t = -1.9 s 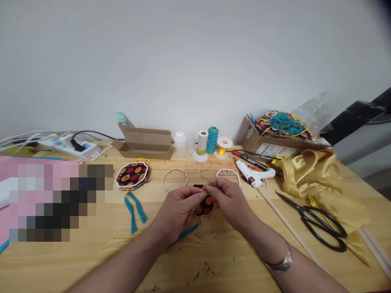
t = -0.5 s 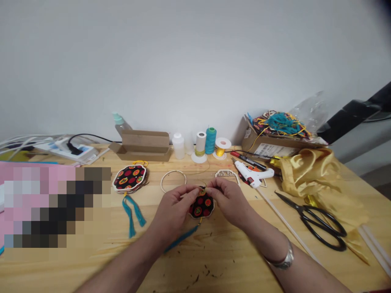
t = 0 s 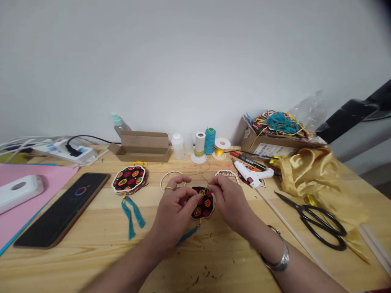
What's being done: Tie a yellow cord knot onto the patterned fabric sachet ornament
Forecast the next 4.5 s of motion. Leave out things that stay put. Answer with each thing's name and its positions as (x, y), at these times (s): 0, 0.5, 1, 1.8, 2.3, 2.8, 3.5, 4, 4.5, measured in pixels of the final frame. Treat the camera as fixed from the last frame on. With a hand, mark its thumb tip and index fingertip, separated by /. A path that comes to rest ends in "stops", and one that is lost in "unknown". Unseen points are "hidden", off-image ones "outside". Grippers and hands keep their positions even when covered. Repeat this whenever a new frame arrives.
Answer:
yellow cord: (203, 191) (203, 194) (202, 192) (201, 193) (199, 190) (193, 195) (199, 192) stops
left hand: (199, 194)/(202, 199) (206, 202)/(207, 205) (205, 196)/(209, 196) (206, 196)/(208, 201) (198, 189)/(199, 191) (195, 188)/(195, 191) (205, 196)/(209, 198) stops
right hand: (212, 185)/(211, 190) (204, 190)/(208, 195) (204, 192)/(205, 196) (201, 192)/(205, 196) (206, 192)/(204, 198) (198, 217)/(195, 220) (201, 191)/(203, 195) (204, 190)/(205, 194) (201, 192)/(205, 195)

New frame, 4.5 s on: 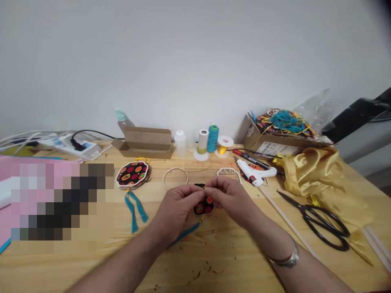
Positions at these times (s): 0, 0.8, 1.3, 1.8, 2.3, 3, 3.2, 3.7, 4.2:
left hand: (208, 191)/(211, 195) (203, 190)/(207, 193) (209, 203)/(215, 205) (206, 194)/(210, 186) (206, 194)/(210, 195) (208, 194)/(212, 198) (204, 189)/(206, 193) (200, 186)/(201, 187) (201, 186)/(201, 187)
right hand: (204, 189)/(208, 192) (214, 183)/(212, 188) (208, 185)/(213, 189) (206, 190)/(208, 195) (207, 190)/(208, 194) (204, 190)/(207, 193) (206, 188)/(203, 190) (200, 204)/(198, 209) (207, 188)/(207, 194)

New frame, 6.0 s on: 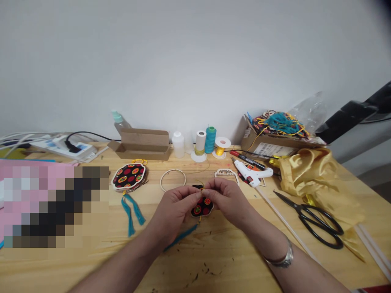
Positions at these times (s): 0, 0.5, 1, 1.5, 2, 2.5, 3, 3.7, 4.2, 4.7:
left hand: (205, 192)/(207, 199) (198, 190)/(201, 195) (207, 202)/(214, 211) (204, 193)/(203, 183) (204, 194)/(209, 196) (207, 196)/(212, 199) (205, 195)/(210, 198) (199, 189)/(201, 190) (198, 188)/(198, 190) (205, 194)/(210, 198)
right hand: (203, 191)/(205, 194) (210, 185)/(210, 190) (205, 186)/(209, 191) (203, 189)/(206, 193) (203, 191)/(205, 194) (203, 192)/(207, 197) (203, 191)/(206, 197) (200, 201)/(198, 206) (195, 213)/(197, 215) (201, 190)/(204, 193)

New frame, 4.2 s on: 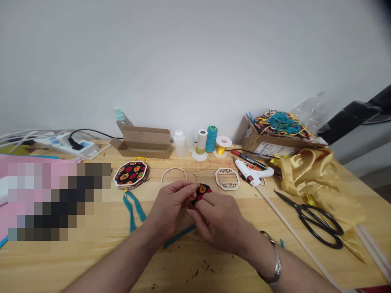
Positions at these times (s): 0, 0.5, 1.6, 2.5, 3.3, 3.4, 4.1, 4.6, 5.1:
yellow cord: (195, 190) (201, 188) (202, 188) (209, 187) (204, 186) (204, 187) (202, 188) (201, 185) (197, 188)
left hand: (199, 185)/(199, 188) (206, 192)/(211, 195) (205, 191)/(209, 195) (204, 202)/(211, 201) (206, 194)/(210, 187) (206, 193)/(211, 191) (206, 193)/(209, 197) (201, 188)/(203, 190) (199, 185)/(200, 187)
right hand: (196, 210)/(197, 212) (202, 187)/(205, 191) (204, 190)/(206, 193) (210, 182)/(212, 186) (205, 188)/(207, 192) (206, 188)/(207, 192) (203, 189)/(207, 193) (207, 187)/(204, 189) (202, 199)/(200, 203)

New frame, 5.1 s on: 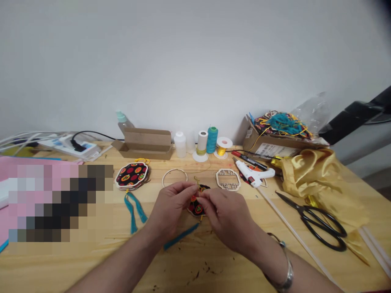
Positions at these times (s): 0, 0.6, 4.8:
left hand: (200, 187)/(200, 188) (201, 187)/(200, 188) (169, 213)/(175, 206)
right hand: (202, 201)/(201, 204) (209, 190)/(205, 198) (204, 189)/(206, 194)

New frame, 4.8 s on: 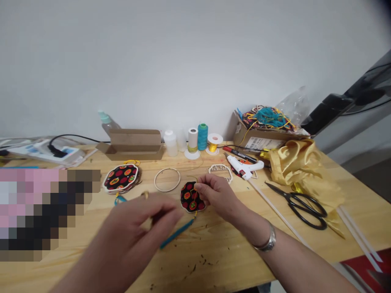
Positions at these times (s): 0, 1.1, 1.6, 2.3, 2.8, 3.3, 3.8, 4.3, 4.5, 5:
left hand: (161, 213)/(167, 205) (198, 192)/(199, 201) (196, 192)/(199, 199) (196, 193)/(199, 200) (194, 192)/(197, 204) (196, 193)/(198, 191) (194, 192)/(195, 195) stops

